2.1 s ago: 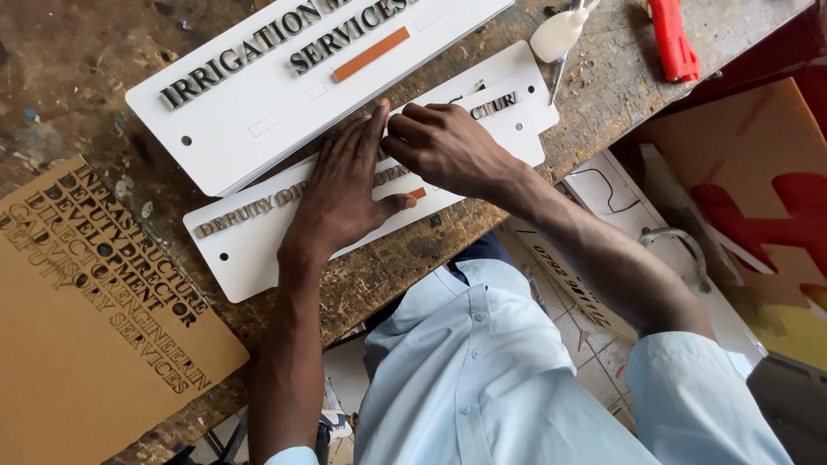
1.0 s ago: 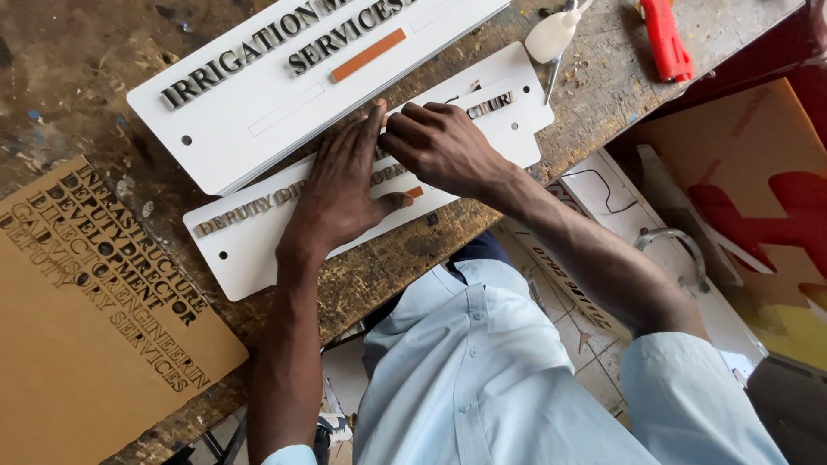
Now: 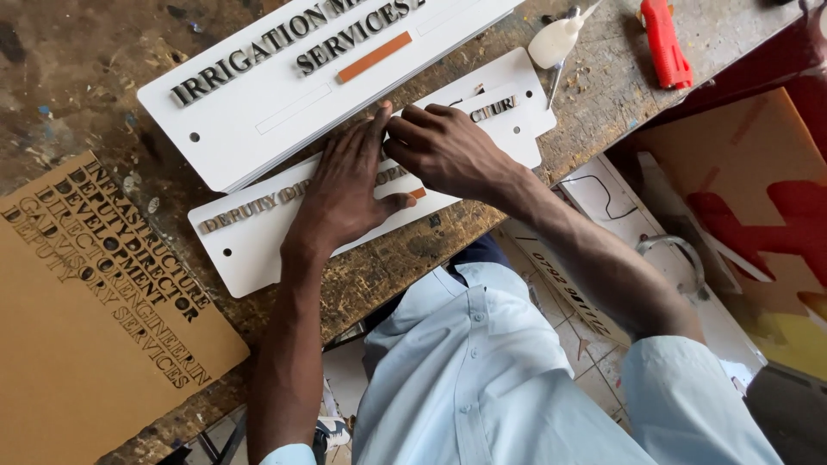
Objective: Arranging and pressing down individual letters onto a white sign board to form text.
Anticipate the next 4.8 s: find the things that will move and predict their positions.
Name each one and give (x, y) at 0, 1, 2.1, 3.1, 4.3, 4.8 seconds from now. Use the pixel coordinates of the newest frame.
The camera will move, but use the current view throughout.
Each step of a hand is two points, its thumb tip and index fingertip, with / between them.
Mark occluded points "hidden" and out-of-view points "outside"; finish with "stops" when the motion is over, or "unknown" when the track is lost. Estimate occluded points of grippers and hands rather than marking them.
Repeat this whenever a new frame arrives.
left hand: (418, 209)/(386, 104) (420, 212)/(381, 103) (420, 201)/(384, 105) (419, 204)/(401, 114) stops
right hand: (398, 144)/(404, 156) (399, 149)/(403, 142) (459, 68)/(454, 69) (485, 55)/(482, 50) (463, 105)/(432, 74) (477, 95)/(453, 57)

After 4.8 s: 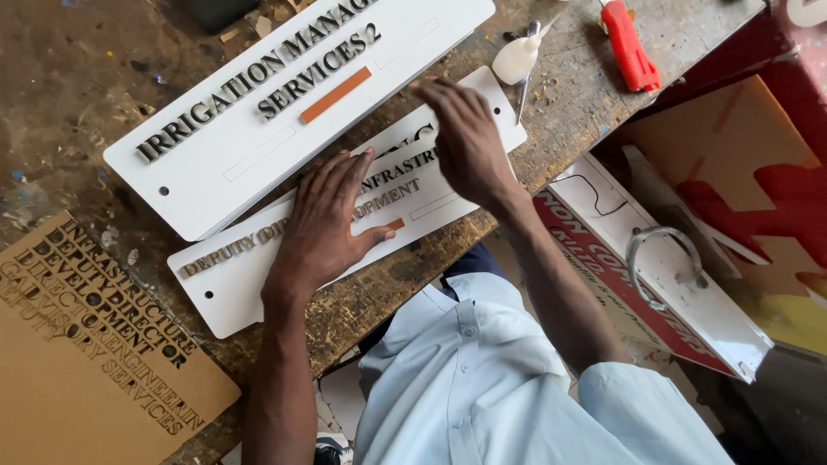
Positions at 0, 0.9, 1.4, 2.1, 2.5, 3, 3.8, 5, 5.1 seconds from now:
left hand: (392, 233)/(367, 150) (391, 233)/(368, 152) (392, 233)/(369, 152) (399, 243)/(376, 155) (392, 263)/(382, 166) (391, 263)/(382, 168) (390, 259)/(377, 160) (397, 262)/(360, 154) (397, 262)/(356, 153)
right hand: (444, 122)/(415, 88) (479, 129)/(452, 80) (477, 128)/(454, 72) (502, 143)/(506, 128) (491, 173)/(487, 163) (500, 172)/(497, 165) (487, 184)/(479, 178) (396, 175)/(397, 172) (383, 171)/(384, 170)

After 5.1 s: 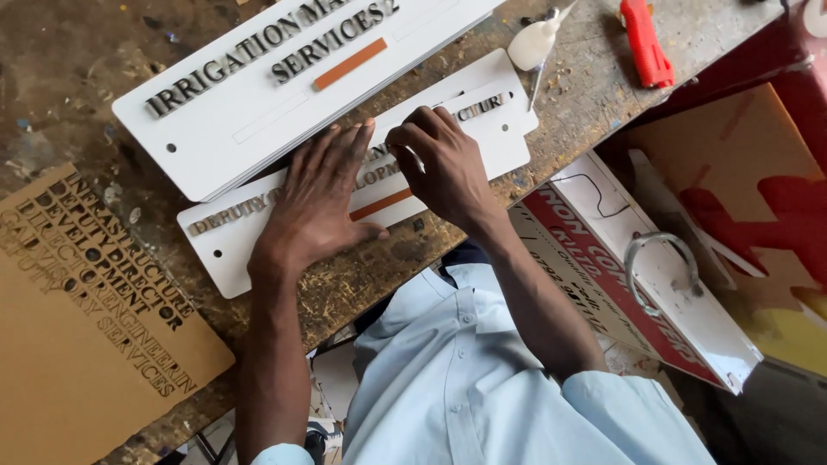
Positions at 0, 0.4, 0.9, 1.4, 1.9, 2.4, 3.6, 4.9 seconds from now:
right hand: (391, 144)/(392, 144) (383, 149)/(383, 153) (381, 158)/(374, 153) (380, 157)/(372, 153) (375, 158)/(373, 157) (376, 158)/(377, 158) (379, 165)/(371, 155) (377, 158)/(373, 155)

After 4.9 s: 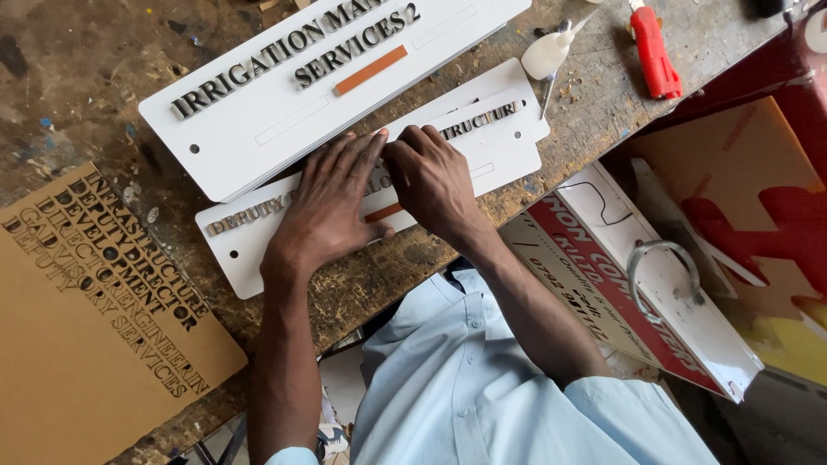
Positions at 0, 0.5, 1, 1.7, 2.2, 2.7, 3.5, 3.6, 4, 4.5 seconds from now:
right hand: (392, 163)/(389, 160) (391, 164)/(386, 159) (392, 165)/(386, 158) (391, 164)/(386, 157) (393, 165)/(388, 159) (420, 108)/(408, 105) (444, 117)/(425, 122) (440, 119)/(416, 121) (437, 113)/(424, 96) (422, 133)/(417, 120)

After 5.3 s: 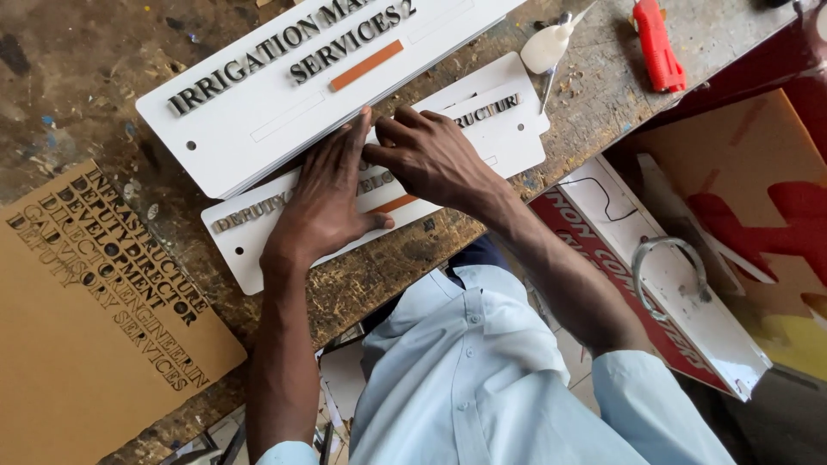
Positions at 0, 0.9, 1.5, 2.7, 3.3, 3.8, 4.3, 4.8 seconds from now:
white sign board with black lettering ending in NG 1: (483, 83) (483, 83) (483, 83) (483, 83) (483, 83) (483, 83) (483, 83) (531, 110)
left hand: (403, 230)/(360, 112) (403, 229)/(361, 112) (404, 230)/(356, 112) (402, 232)/(366, 112) (398, 235)/(367, 112) (395, 225)/(362, 115) (393, 225)/(362, 115) (402, 238)/(386, 130)
right hand: (380, 158)/(368, 154) (375, 158)/(372, 154) (378, 154)/(364, 155) (376, 160)/(374, 156) (383, 158)/(384, 152) (424, 89)/(423, 90) (439, 83)/(436, 88) (448, 72)/(439, 64)

